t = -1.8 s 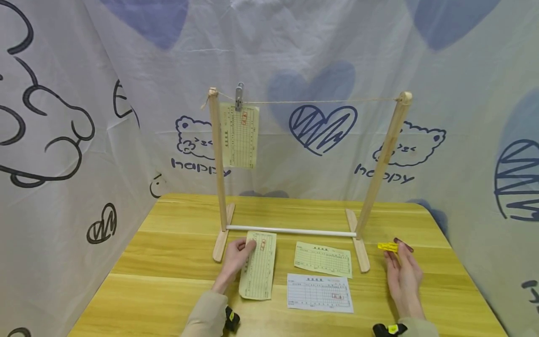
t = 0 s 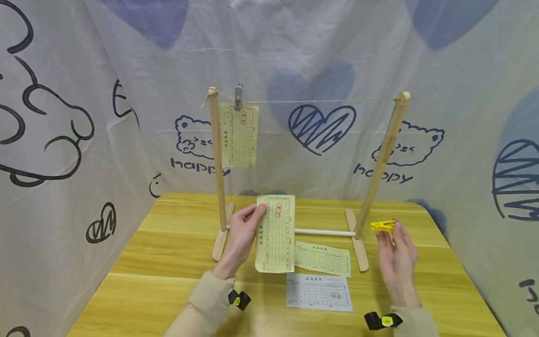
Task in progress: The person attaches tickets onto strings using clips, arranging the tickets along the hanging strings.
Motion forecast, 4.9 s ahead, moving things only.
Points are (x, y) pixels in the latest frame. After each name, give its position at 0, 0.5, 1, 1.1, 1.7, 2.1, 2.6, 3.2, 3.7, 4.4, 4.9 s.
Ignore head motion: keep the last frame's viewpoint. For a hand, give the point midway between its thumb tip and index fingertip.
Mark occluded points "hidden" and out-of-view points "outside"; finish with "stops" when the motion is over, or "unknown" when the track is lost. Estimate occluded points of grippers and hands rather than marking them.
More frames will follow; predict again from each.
pale yellow paper ticket: (275, 234) (277, 220) (276, 208) (277, 205) (278, 188) (278, 179) (279, 172) (282, 165) (282, 160) (280, 156) (281, 154)
yellow plastic clip: (383, 226) (384, 212) (380, 195) (378, 192) (371, 171) (362, 155) (352, 135) (341, 112) (328, 101) (310, 89) (296, 87)
left hand: (266, 204) (266, 192) (264, 180) (264, 177) (262, 162) (261, 153) (263, 147) (266, 140) (266, 135) (265, 130) (265, 127)
right hand: (387, 218) (387, 205) (383, 188) (382, 183) (374, 163) (366, 146) (356, 126) (344, 105) (329, 93) (308, 82) (294, 77)

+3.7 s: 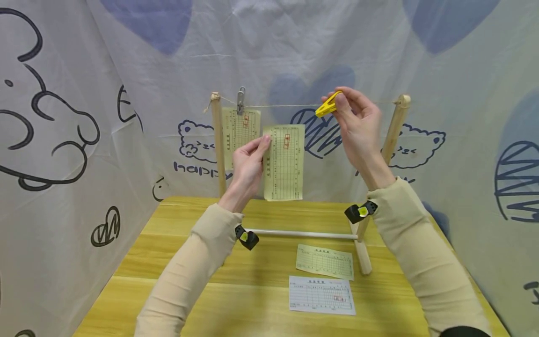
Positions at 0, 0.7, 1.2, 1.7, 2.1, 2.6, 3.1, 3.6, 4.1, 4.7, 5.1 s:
pale yellow paper ticket: (284, 163) (282, 159) (283, 157) (282, 155) (282, 154) (283, 152) stops
yellow plastic clip: (328, 105) (311, 93) (298, 91) (294, 88) (291, 91) (289, 93) (286, 96) (285, 99) (284, 102) stops
left hand: (268, 138) (266, 134) (267, 131) (266, 130) (267, 128) (267, 127) stops
right hand: (330, 97) (309, 86) (295, 81) (289, 79) (285, 80) (283, 81) (279, 84) (278, 88) (277, 92) stops

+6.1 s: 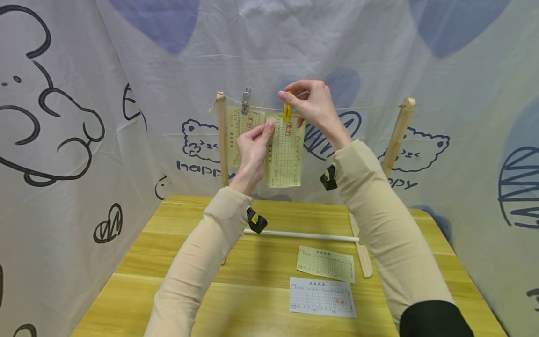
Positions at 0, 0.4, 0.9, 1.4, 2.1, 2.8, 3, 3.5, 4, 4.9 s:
white paper ticket: (323, 297) (323, 297) (323, 297) (323, 297) (323, 297) (323, 297) (323, 297) (319, 296) (281, 290) (262, 290)
left hand: (271, 125) (273, 131) (271, 132) (267, 137) (265, 221) (289, 261) (295, 263) (291, 281) (259, 275) (265, 274)
right hand: (279, 97) (281, 97) (280, 98) (287, 96) (355, 210) (378, 250) (376, 252) stops

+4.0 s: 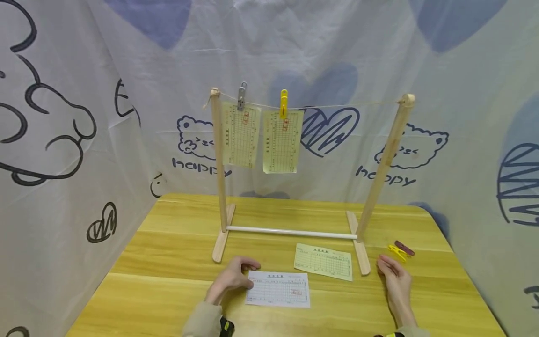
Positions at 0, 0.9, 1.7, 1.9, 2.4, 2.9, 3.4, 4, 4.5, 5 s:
white paper ticket: (278, 289) (259, 289) (255, 288) (251, 287) (251, 286) (252, 281) stops
yellow plastic clip: (398, 252) (398, 252) (398, 252) (398, 252) (398, 252) (398, 252) (398, 252) (396, 251) (388, 254) (387, 255)
left hand: (256, 273) (263, 272) (268, 271) (266, 270) (267, 269) (267, 264) stops
right hand: (372, 253) (373, 253) (372, 254) (372, 254) (372, 253) (372, 253) (381, 251) (383, 252) (381, 254) (377, 253)

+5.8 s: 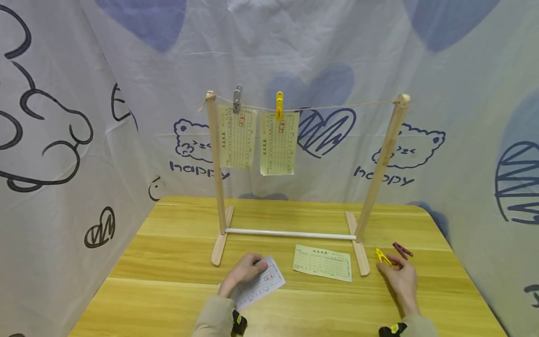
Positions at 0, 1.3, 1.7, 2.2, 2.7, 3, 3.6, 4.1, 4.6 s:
white paper ticket: (255, 284) (255, 284) (256, 282) (258, 279) (259, 268) (263, 260) (276, 250) (283, 244) (289, 237)
yellow plastic clip: (384, 258) (384, 255) (384, 254) (384, 252) (384, 249) (384, 249) (385, 240) (383, 226) (378, 209)
left hand: (266, 263) (267, 262) (267, 261) (265, 252) (261, 237) (260, 230) (267, 221) (272, 214) (277, 207)
right hand: (375, 256) (383, 249) (384, 245) (384, 243) (384, 240) (385, 239) (387, 232) (383, 220) (379, 204)

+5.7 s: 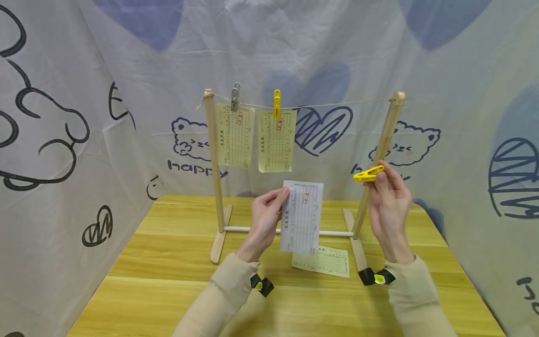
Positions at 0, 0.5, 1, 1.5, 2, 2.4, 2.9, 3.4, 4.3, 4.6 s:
white paper ticket: (302, 217) (303, 208) (305, 200) (307, 192) (310, 185) (312, 180) (313, 171) (315, 164) (318, 156) (318, 155)
yellow plastic clip: (368, 174) (362, 161) (359, 146) (355, 136) (352, 123) (350, 113) (346, 104) (344, 99) (338, 92) (336, 90)
left hand: (286, 188) (287, 180) (288, 173) (291, 164) (293, 156) (295, 150) (297, 142) (299, 136) (300, 129) (300, 128)
right hand: (371, 168) (363, 155) (362, 140) (357, 128) (353, 116) (349, 108) (345, 98) (344, 92) (336, 85) (332, 83)

